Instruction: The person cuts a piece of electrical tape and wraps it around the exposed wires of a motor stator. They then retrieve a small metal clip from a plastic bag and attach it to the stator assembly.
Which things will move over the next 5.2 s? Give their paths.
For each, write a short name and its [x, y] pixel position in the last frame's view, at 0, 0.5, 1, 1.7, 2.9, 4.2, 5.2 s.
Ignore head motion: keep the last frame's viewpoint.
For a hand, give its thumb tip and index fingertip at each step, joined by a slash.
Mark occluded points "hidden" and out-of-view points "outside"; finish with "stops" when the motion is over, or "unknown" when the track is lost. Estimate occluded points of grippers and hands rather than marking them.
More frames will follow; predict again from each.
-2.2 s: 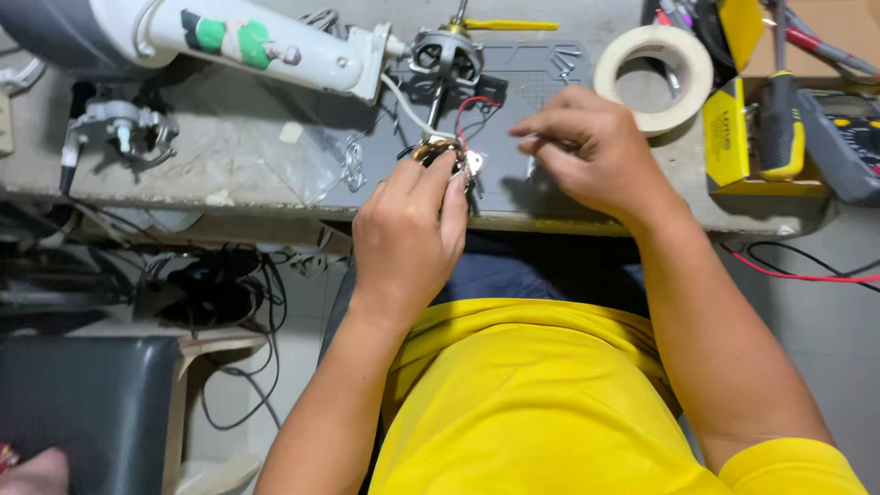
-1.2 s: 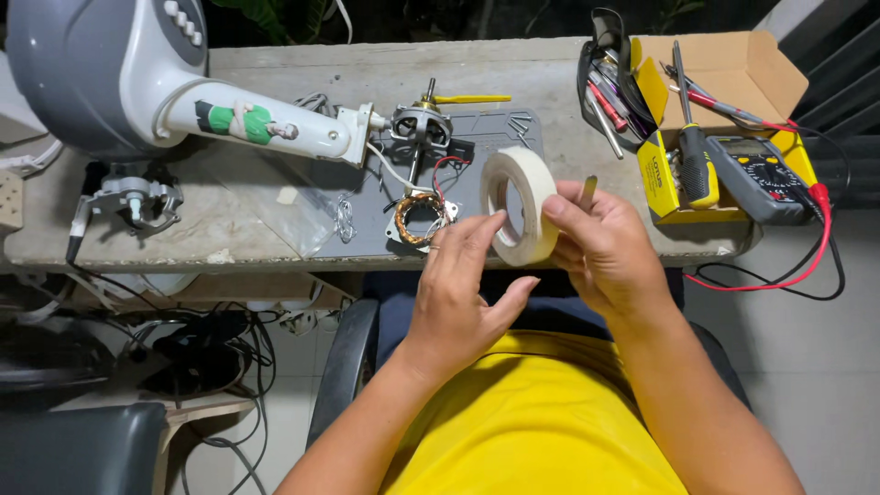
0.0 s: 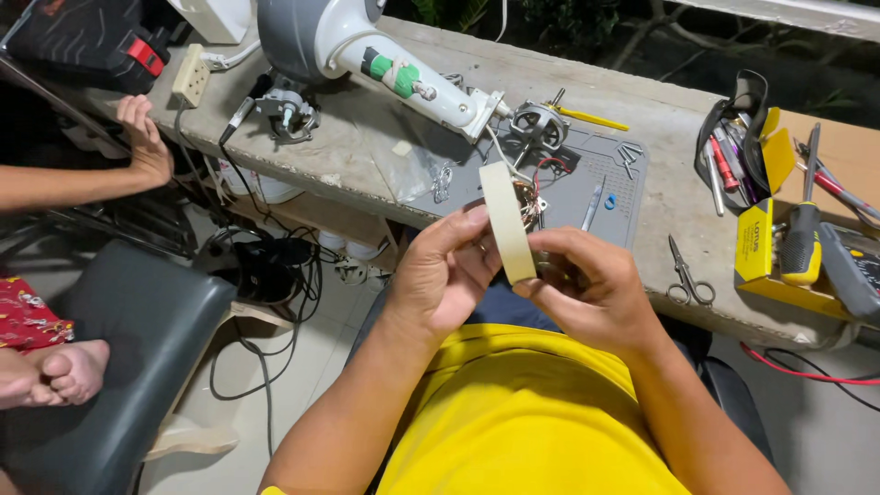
roll of cream masking tape: [506, 223] [522, 245] [539, 257] [540, 231] [550, 215] [598, 264] [574, 337]
metal tweezers: [624, 254] [600, 266] [593, 256] [606, 268] [642, 266] hidden hidden
left hand: [483, 216]/[494, 204] [538, 277]/[503, 163] [572, 328]/[558, 214] [495, 178]/[548, 213] [493, 168]/[538, 183] [532, 198]/[581, 230] [591, 326]/[591, 290]
right hand: [520, 277]/[516, 242] [563, 291]/[553, 255] [566, 278]/[554, 262] [573, 280]/[563, 237] [603, 264]/[604, 267] [638, 277]/[614, 267] [615, 275]/[608, 273]

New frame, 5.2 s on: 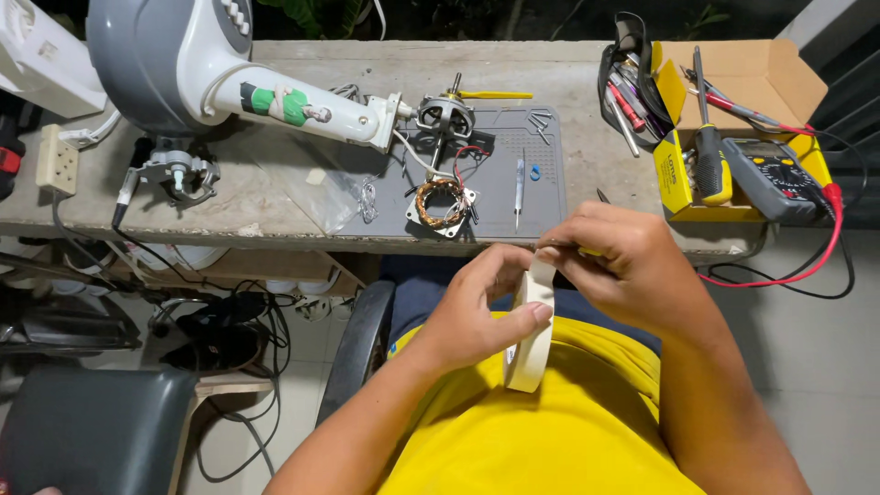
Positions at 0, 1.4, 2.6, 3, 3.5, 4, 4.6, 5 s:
roll of cream masking tape: [528, 330] [539, 326] [543, 328] [546, 339] [558, 349] [564, 353] [567, 358] [570, 358]
small dark scissors: [604, 198] [619, 210] [637, 220] [632, 303] [647, 319] stops
left hand: [544, 308]/[536, 271] [557, 323]/[561, 247] [565, 345]/[565, 245] [572, 357]/[579, 264] [592, 382]/[606, 285] [598, 388]/[613, 291] [599, 392]/[615, 291] [601, 392]/[619, 285]
right hand: [553, 250]/[545, 252] [623, 239]/[619, 224] [631, 260]/[611, 199] [633, 340]/[594, 296] [647, 353]/[599, 310] [651, 352]/[602, 313] [654, 356]/[605, 316] [663, 352]/[607, 314]

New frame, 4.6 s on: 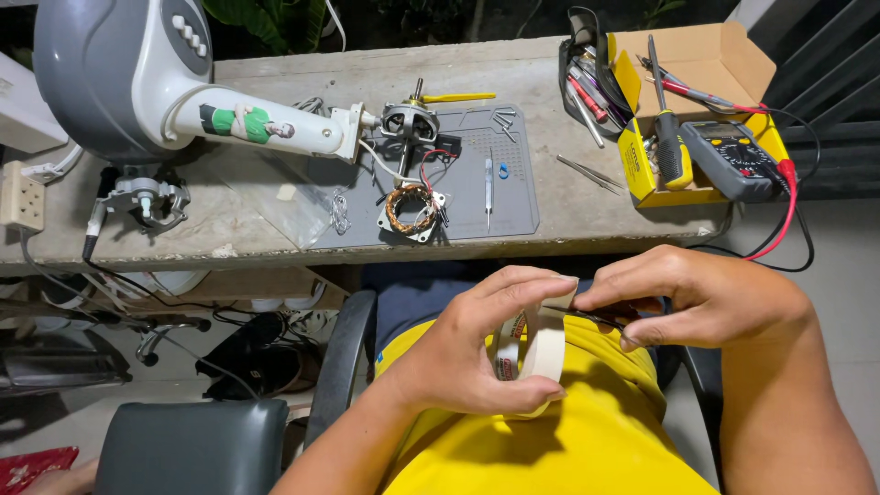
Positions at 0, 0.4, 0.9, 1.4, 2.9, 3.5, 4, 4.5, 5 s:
roll of cream masking tape: [531, 356] [534, 356] [521, 312] [587, 204] [610, 219] [575, 205] stops
small dark scissors: [597, 319] [590, 315] [605, 211] hidden [686, 271] [609, 193] [605, 202] [602, 209] [598, 218]
small piece of masking tape: hidden [562, 287] [517, 216] [569, 101] [660, 136] [539, 164] [558, 212] [532, 221] [542, 225]
left hand: [561, 387]/[569, 286] [562, 387]/[572, 280] [549, 325]/[516, 201] [617, 215]/[589, 100] [622, 251]/[683, 144] [527, 176]/[522, 133] [542, 219]/[543, 168] [530, 230]/[518, 184] [530, 223]/[531, 219]
right hand: [619, 346]/[571, 310] [627, 341]/[572, 308] [606, 238]/[605, 201] [610, 234]/[621, 227] [680, 290]/[673, 257] [590, 229]/[595, 180] [583, 213]/[579, 182] [550, 213]/[552, 215] [558, 212]/[560, 183]

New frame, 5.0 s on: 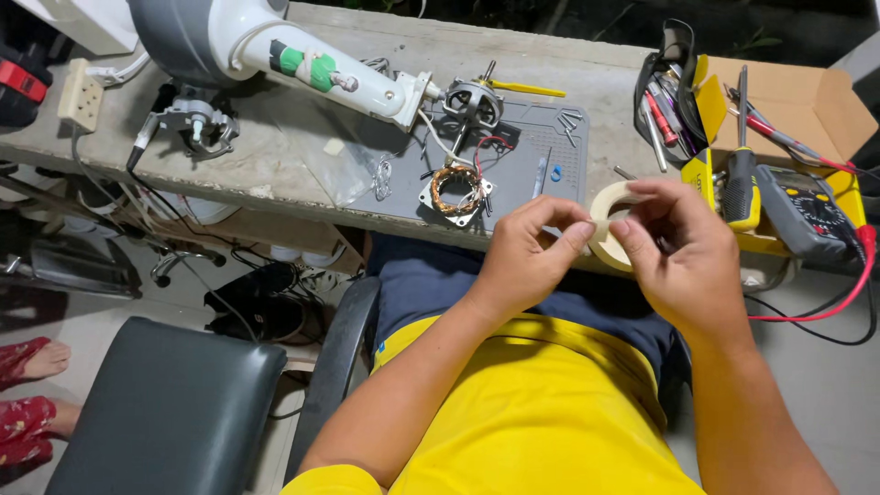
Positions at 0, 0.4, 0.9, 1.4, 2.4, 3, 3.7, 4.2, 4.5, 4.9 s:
small dark scissors: [661, 237] [608, 226] [601, 250] [600, 240] [604, 251] stops
small piece of masking tape: [598, 231] [560, 186] [571, 184] [588, 184] [599, 198] [600, 198] [599, 199] [597, 198] [598, 200] [598, 205]
left hand: [586, 227]/[587, 223] [551, 196]/[548, 186] [565, 193]/[555, 176] [582, 192]/[573, 178] [591, 210]/[586, 193] [592, 209]/[588, 193] [591, 209]/[588, 192] [589, 208]/[586, 192] [592, 209]/[586, 191] [592, 199]/[580, 165]
right hand: [619, 222]/[629, 192] [609, 246]/[601, 197] [589, 273]/[592, 217] [599, 256]/[585, 224] [586, 281]/[596, 235] [585, 279]/[598, 232] stops

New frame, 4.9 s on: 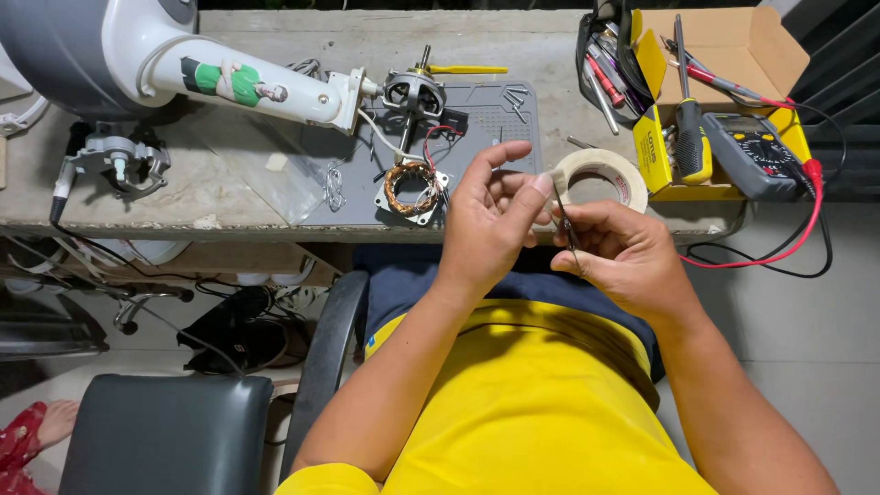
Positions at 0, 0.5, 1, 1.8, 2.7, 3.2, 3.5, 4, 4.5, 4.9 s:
small dark scissors: [567, 227] [561, 243] [556, 250] [579, 278] [501, 280] [489, 298] [503, 310] [517, 337] [556, 432] outside
small piece of masking tape: [551, 186] [539, 213] [542, 224] [541, 229] [464, 273] [450, 291] [456, 284] [464, 309] [512, 421] outside
left hand: [544, 181]/[527, 146] [532, 214]/[553, 193] [523, 222]/[547, 196] [534, 234]/[550, 203] [463, 274]/[476, 244] [448, 295]/[452, 258] [445, 291]/[449, 254] [457, 320]/[459, 282] [515, 431]/[518, 398] outside/[605, 492]
right hand: [554, 257]/[561, 208] [558, 281]/[554, 233] [559, 293]/[547, 242] [579, 311]/[551, 258] [521, 314]/[475, 267] [507, 335]/[464, 291] [528, 354]/[473, 305] [540, 387]/[479, 335] [594, 478]/[521, 428] outside

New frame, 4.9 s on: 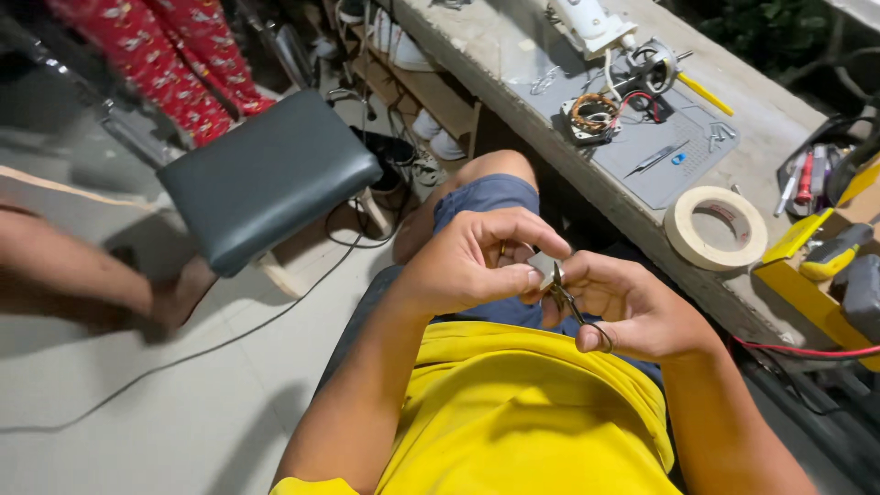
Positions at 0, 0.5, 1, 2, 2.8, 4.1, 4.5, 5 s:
small dark scissors: [569, 304] [556, 360] [572, 415] [627, 460] [627, 477] [629, 428] [576, 353] [584, 352]
small piece of masking tape: [543, 268] [526, 354] [552, 434] [615, 479] [590, 477] [589, 489] [575, 416] [581, 418]
left hand: [542, 279]/[563, 251] [531, 360]/[547, 338] [554, 438]/[570, 414] [620, 488]/[625, 448] [584, 477]/[589, 460] [580, 486]/[600, 471] [588, 466]/[620, 459] [594, 466]/[631, 460]
right hand: [574, 344]/[549, 293] [575, 396]/[535, 347] [599, 462]/[552, 404] outside/[605, 453] outside/[599, 467] [666, 476]/[611, 421] [573, 384]/[556, 337] [574, 387]/[562, 334]

